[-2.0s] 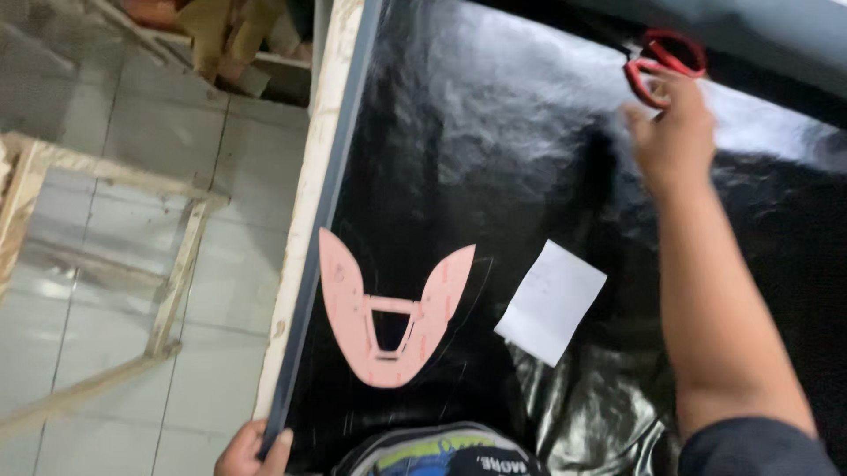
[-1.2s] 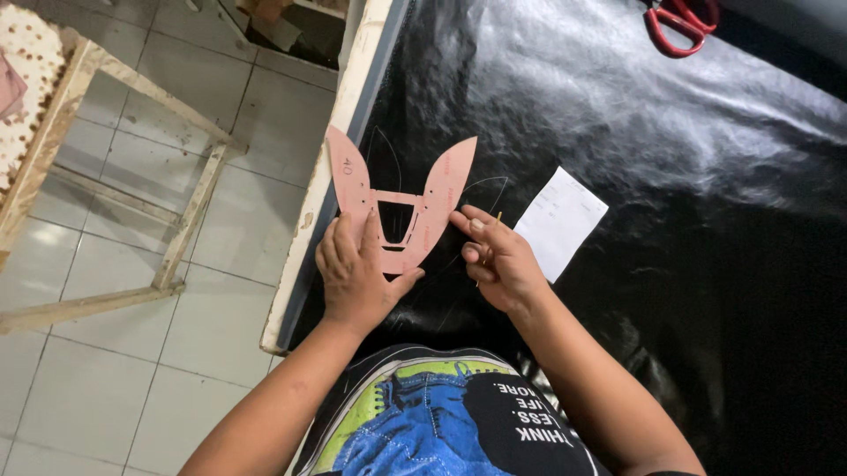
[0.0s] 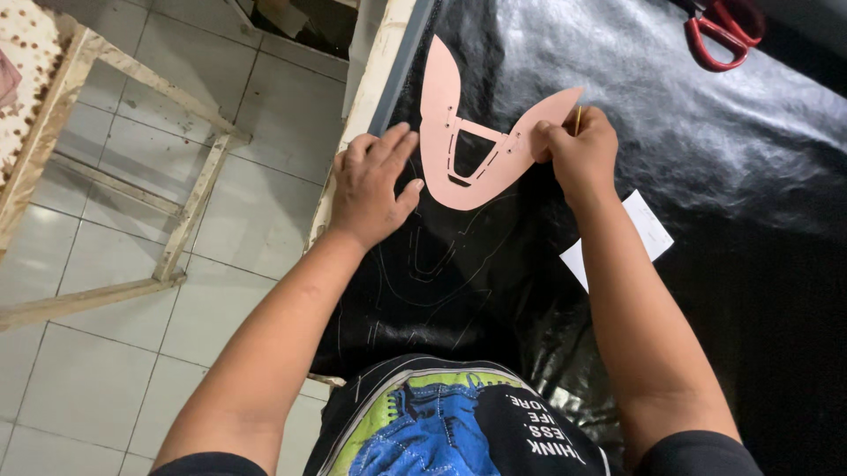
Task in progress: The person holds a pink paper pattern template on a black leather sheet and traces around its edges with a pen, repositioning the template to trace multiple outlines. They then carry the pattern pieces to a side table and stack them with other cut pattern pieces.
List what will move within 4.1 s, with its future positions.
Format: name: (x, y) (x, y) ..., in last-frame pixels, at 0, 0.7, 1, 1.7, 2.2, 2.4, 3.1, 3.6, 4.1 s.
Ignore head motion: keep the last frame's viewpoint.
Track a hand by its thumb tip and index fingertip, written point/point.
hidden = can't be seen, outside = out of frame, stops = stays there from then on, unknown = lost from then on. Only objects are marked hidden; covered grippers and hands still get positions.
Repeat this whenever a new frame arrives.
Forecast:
pink paper pattern template: (478, 139) (445, 124) (448, 126) (445, 129) (439, 127) (443, 128) (440, 124) (443, 124) (448, 128)
thin yellow pen: (578, 120) (541, 100) (542, 104) (538, 111) (528, 107) (533, 110) (529, 105) (534, 105) (538, 110)
left hand: (422, 183)/(419, 136) (392, 171)/(390, 128) (383, 169)/(393, 123) (399, 181)/(391, 135) (393, 177)/(382, 134) (395, 180)/(386, 129) (394, 174)/(375, 108) (397, 173)/(385, 119) (402, 175)/(395, 137)
right hand: (543, 119)/(557, 117) (515, 102)/(540, 69) (515, 108)/(538, 75) (508, 123)/(532, 84) (499, 117)/(521, 78) (504, 120)/(526, 82) (499, 115)/(522, 77) (504, 115)/(527, 77) (507, 119)/(531, 81)

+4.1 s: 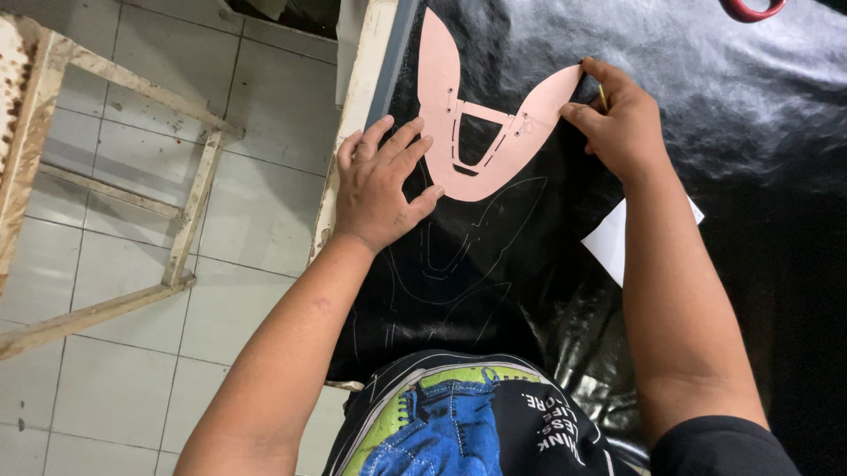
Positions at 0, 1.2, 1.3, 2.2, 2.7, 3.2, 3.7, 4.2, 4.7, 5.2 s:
pink paper pattern template: (483, 123) (500, 129) (498, 134) (500, 133) (481, 136) (463, 130) (460, 132) (457, 123) (455, 118) (455, 114)
thin yellow pen: (602, 98) (598, 98) (590, 81) hidden hidden hidden hidden (449, 103) (459, 98) (465, 108)
left hand: (440, 190)/(430, 145) (477, 182)/(464, 148) (479, 190)/(469, 153) (490, 222)/(490, 189) (458, 170)/(446, 120) (427, 168)/(425, 107) (435, 132)/(407, 96) (427, 142)/(423, 104) (420, 151)/(420, 101) (420, 148)/(421, 97)
right hand: (564, 112)/(592, 62) (581, 118)/(602, 68) (568, 99)/(577, 68) (429, 155)/(432, 159) (408, 90)/(415, 89) unknown

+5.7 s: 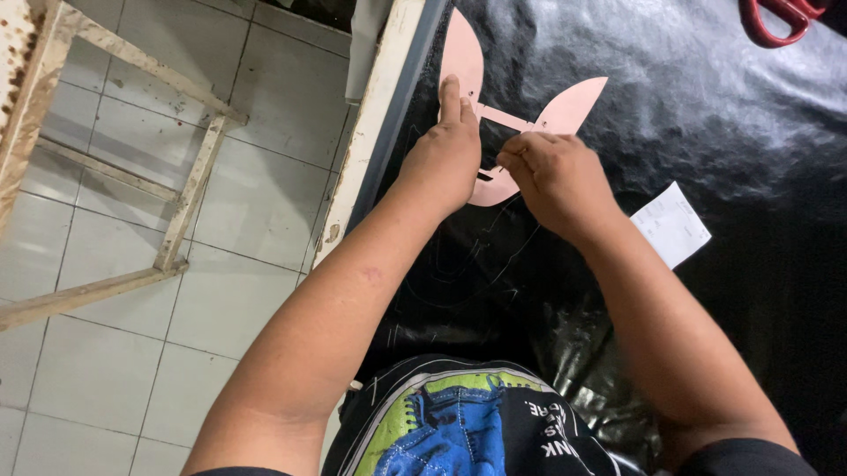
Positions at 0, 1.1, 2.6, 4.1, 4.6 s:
pink paper pattern template: (503, 124) (518, 124) (538, 127) stops
thin yellow pen: (519, 152) (574, 115) (669, 76) hidden (541, 161)
left hand: (455, 155)/(458, 98) (503, 147)/(528, 121) (513, 156)/(550, 123) (503, 126)/(519, 113) (502, 152)/(509, 116)
right hand: (501, 160)/(507, 155) (568, 111)/(574, 110) (684, 68)/(680, 67) (498, 172)/(501, 167) (540, 157)/(542, 156)

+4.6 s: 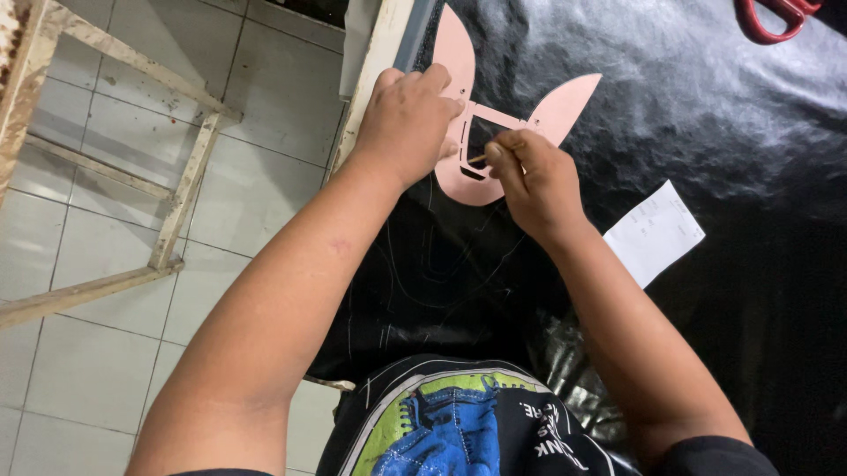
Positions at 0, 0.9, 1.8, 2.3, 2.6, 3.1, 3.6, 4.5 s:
pink paper pattern template: (494, 122) (494, 123) (496, 127) (497, 125) (497, 124) (497, 124) (502, 121) (511, 81)
thin yellow pen: (491, 155) (516, 168) (542, 148) (560, 122) (566, 115) (562, 123) (556, 134) (522, 35)
left hand: (455, 146)/(460, 109) (460, 158)/(452, 129) (460, 166)/(455, 135) (461, 166)/(456, 132) (462, 165)/(455, 127) (463, 165)/(454, 132) (465, 161)/(456, 128) (466, 102)/(466, 87)
right hand: (489, 151)/(492, 149) (503, 170)/(510, 166) (533, 147)/(538, 145) (550, 121)/(557, 119) (566, 108)/(572, 111) (565, 116)/(567, 115) (557, 131)/(564, 129) (507, 36)/(507, 31)

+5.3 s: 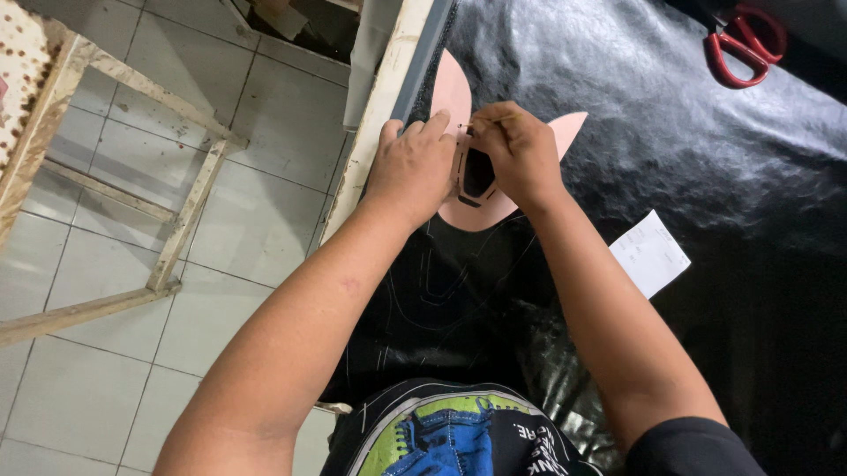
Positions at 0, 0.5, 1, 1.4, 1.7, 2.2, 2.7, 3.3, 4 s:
thin yellow pen: (476, 128) (484, 138) (490, 147) (477, 155) (468, 160) (471, 175) (500, 186) (528, 173) (566, 146)
left hand: (446, 163)/(448, 151) (450, 170)/(445, 151) (453, 189)/(448, 134) (453, 194)/(447, 135) (451, 202)/(446, 136) (456, 203)/(447, 136) (461, 205)/(449, 137) (465, 204)/(454, 135) (467, 204)/(456, 135)
right hand: (475, 124)/(475, 121) (467, 140)/(465, 131) (483, 146)/(481, 141) (464, 159)/(463, 153) (471, 160)/(471, 153) (477, 179)/(474, 172) (493, 190)/(493, 186) (511, 180)/(510, 174) (564, 139)/(556, 141)

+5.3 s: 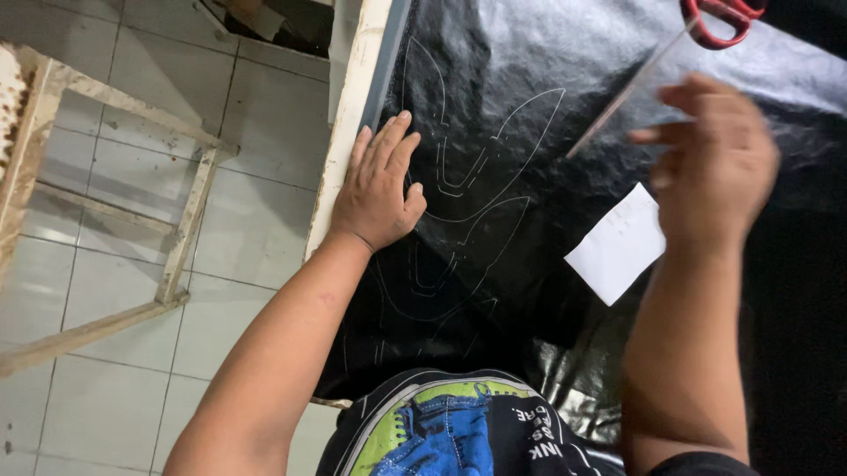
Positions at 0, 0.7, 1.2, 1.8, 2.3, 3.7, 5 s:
pink paper pattern template: hidden (554, 40) (531, 6) outside outside outside outside
left hand: (418, 189)/(414, 135) (403, 191)/(399, 134) (463, 90)/(447, 8) (479, 30)/outside (488, 69)/outside (486, 68)/outside (492, 70)/(487, 4)
right hand: (705, 113)/(682, 102) (523, 134)/(542, 100) (574, 26)/(591, 42) outside outside outside outside

